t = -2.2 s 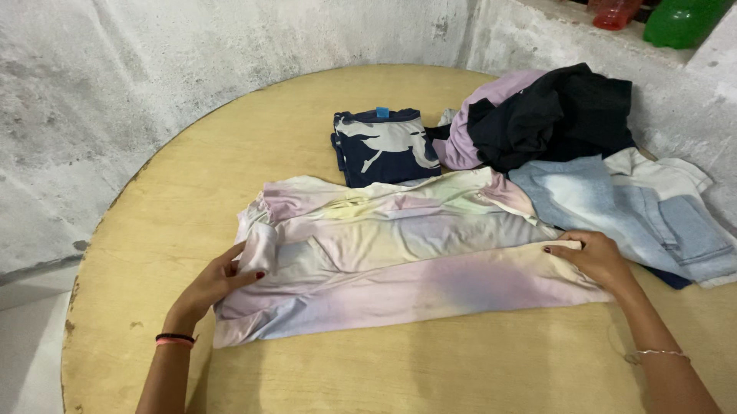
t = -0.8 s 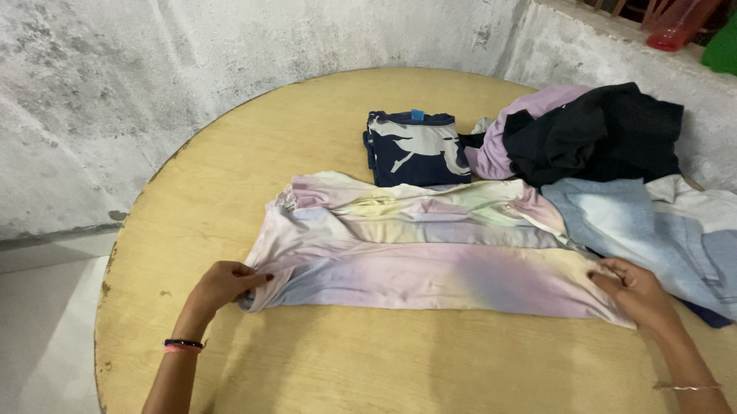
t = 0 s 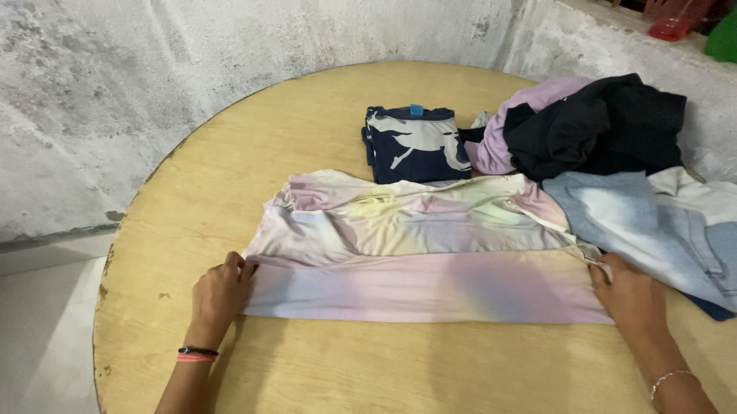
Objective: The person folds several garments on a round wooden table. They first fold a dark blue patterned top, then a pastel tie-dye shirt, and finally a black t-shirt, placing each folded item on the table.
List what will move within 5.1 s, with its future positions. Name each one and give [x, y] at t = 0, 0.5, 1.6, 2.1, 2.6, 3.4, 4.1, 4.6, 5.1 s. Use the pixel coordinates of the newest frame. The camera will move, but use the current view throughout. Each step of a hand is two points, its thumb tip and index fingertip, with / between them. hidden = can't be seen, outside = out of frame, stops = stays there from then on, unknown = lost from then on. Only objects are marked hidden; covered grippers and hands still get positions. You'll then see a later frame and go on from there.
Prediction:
left hand: [252, 265]/[239, 268] [246, 260]/[228, 265] [289, 269]/[278, 243] [278, 227]/[269, 231] [278, 227]/[271, 226] [264, 218]/[273, 216] [270, 206]/[268, 205] [265, 214]/[267, 210] [262, 230]/[253, 248]
right hand: [591, 268]/[602, 264] [586, 264]/[600, 257] [535, 280]/[540, 247] [368, 234]/[370, 233] [333, 226]/[337, 224] [346, 216]/[347, 207] [340, 221]/[339, 214] [341, 222]/[342, 218] [342, 260]/[343, 251]

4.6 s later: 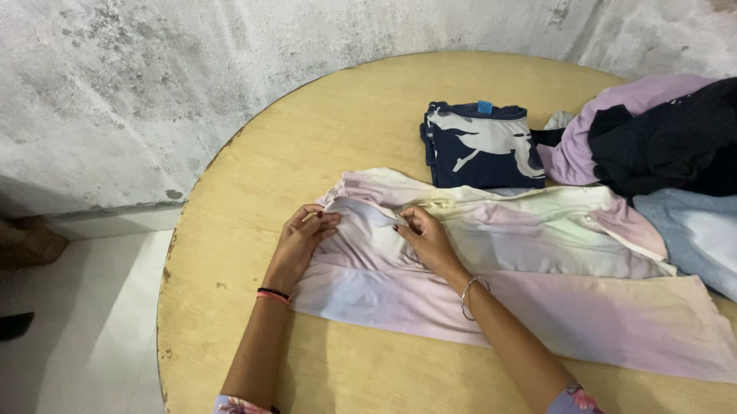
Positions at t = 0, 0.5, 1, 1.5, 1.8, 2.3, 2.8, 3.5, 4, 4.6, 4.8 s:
pastel tie-dye shirt: [491, 265] [487, 265] [487, 265] [484, 270] [484, 268] [476, 264] [471, 266] [471, 278] [474, 284] [488, 300] [494, 303]
left hand: [318, 214]/[321, 210] [314, 230]/[304, 249] [323, 276]/[320, 255] [348, 288]/[338, 251] [347, 291]/[319, 248] [422, 319]/[416, 272] [417, 323]/[417, 274] [415, 322]/[410, 277] [395, 315]/[369, 266] [367, 304]/[341, 270] [355, 281]/[336, 252]
right hand: [397, 228]/[397, 223] [398, 273]/[400, 264] [410, 297]/[399, 292] [398, 304]/[408, 296] [421, 299]/[427, 289] [521, 323]/[534, 282] [641, 335]/[671, 311] [617, 328]/[639, 304] [625, 333]/[635, 293] [623, 345]/[633, 305] [616, 328]/[620, 291]

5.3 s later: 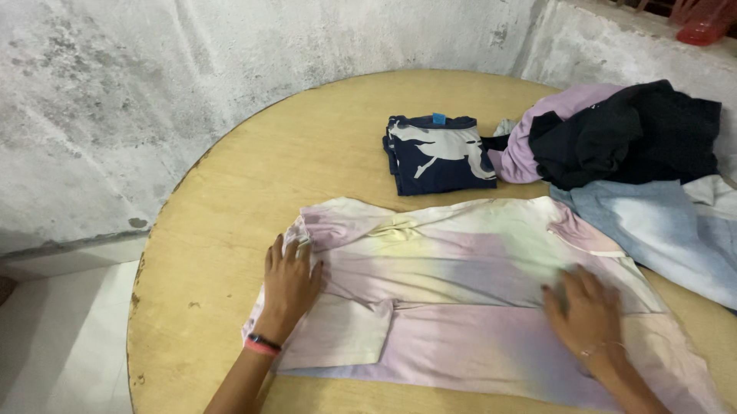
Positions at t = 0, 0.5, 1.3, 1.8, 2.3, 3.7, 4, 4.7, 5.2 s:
pastel tie-dye shirt: [458, 293] [452, 293] [448, 296] [454, 288] [451, 289] [457, 315] [457, 315] [457, 315] [462, 322]
left hand: [321, 264]/[309, 243] [339, 214]/[332, 212] [496, 264]/[490, 228] [500, 241]/[488, 211] [512, 221]/[508, 202] [489, 276]/[503, 260] [489, 279]/[502, 266] [490, 282]/[506, 272] [498, 301]/[507, 287]
right hand: [548, 293]/[562, 271] [490, 226]/[491, 211] [569, 204]/[569, 199] [592, 184]/[585, 186] [592, 186]/[588, 182] [651, 255]/[630, 244] [642, 276]/[621, 248] [660, 293]/[646, 264] [690, 320]/[666, 286]

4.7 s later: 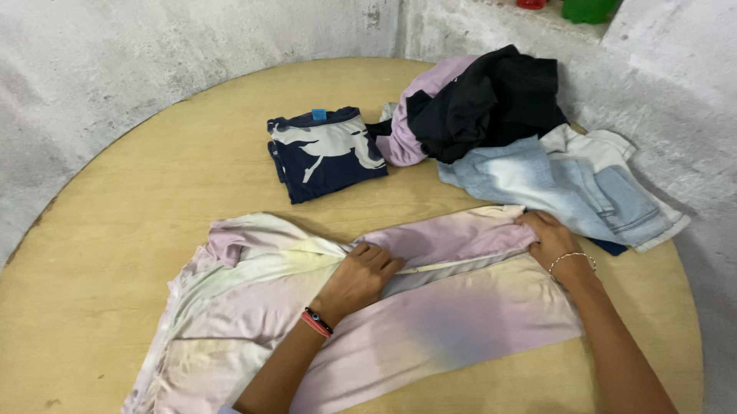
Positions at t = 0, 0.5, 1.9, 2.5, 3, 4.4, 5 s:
pastel tie-dye shirt: [366, 313] [372, 319] [372, 322] [362, 315] [367, 312] [386, 324] [386, 314]
left hand: [386, 274]/[399, 260] [396, 292]/[402, 275] [407, 300]/[410, 282] [365, 264]/[387, 252] [280, 245]/[284, 218] [224, 286]/[218, 281] [195, 248]/[193, 261]
right hand: [533, 243]/[518, 220] [557, 261]/[535, 236] [534, 221]/[527, 216] [444, 281]/[439, 258] [400, 293]/[408, 268] [387, 300]/[401, 300] [387, 296]/[400, 300]

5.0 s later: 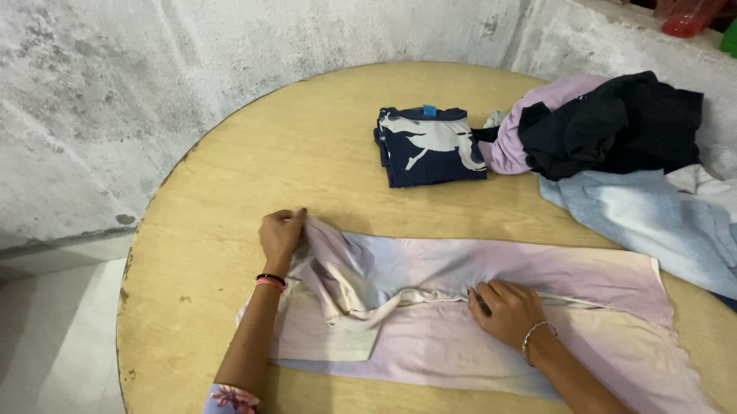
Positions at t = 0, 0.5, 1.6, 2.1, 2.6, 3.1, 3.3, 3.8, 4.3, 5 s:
left hand: [303, 210]/[297, 221] [292, 216]/[283, 215] [295, 290]/[295, 277] [298, 258]/[290, 257] [301, 243]/[296, 242] [298, 249]/[286, 244] [301, 236]/[288, 231] [275, 217]/[268, 218] [272, 295]/[306, 269] [296, 296]/[312, 289]
right hand: [472, 291]/[484, 298] [472, 290]/[482, 297] [361, 309]/[356, 269] [360, 324]/[351, 306] [362, 326]/[352, 307] [360, 326]/[353, 309] [361, 325]/[354, 309] [359, 334]/[355, 307] [372, 305]/[366, 292] [380, 289]/[378, 275]

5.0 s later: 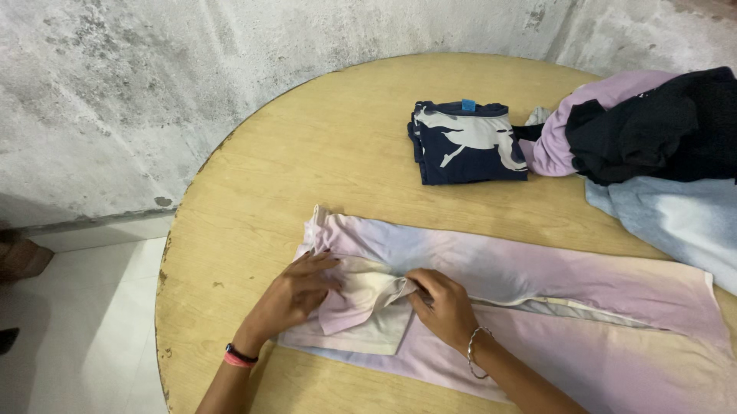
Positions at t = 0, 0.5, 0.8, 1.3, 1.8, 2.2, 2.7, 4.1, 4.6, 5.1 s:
left hand: [323, 295]/[339, 289] [319, 237]/[318, 239] [326, 265]/[328, 237] [314, 270]/[324, 264] [329, 255]/[333, 242] [327, 255]/[321, 257] [325, 265]/[331, 260] [333, 258]/[312, 267] [317, 268]/[316, 252] [331, 256]/[322, 250]
right hand: [409, 293]/[407, 278] [409, 266]/[418, 271] [411, 268]/[419, 266] [415, 272]/[408, 265] [419, 274]/[406, 249] [420, 275]/[407, 250] [419, 275]/[407, 249] [413, 278]/[427, 279] [418, 289]/[419, 283] [407, 269]/[407, 259]

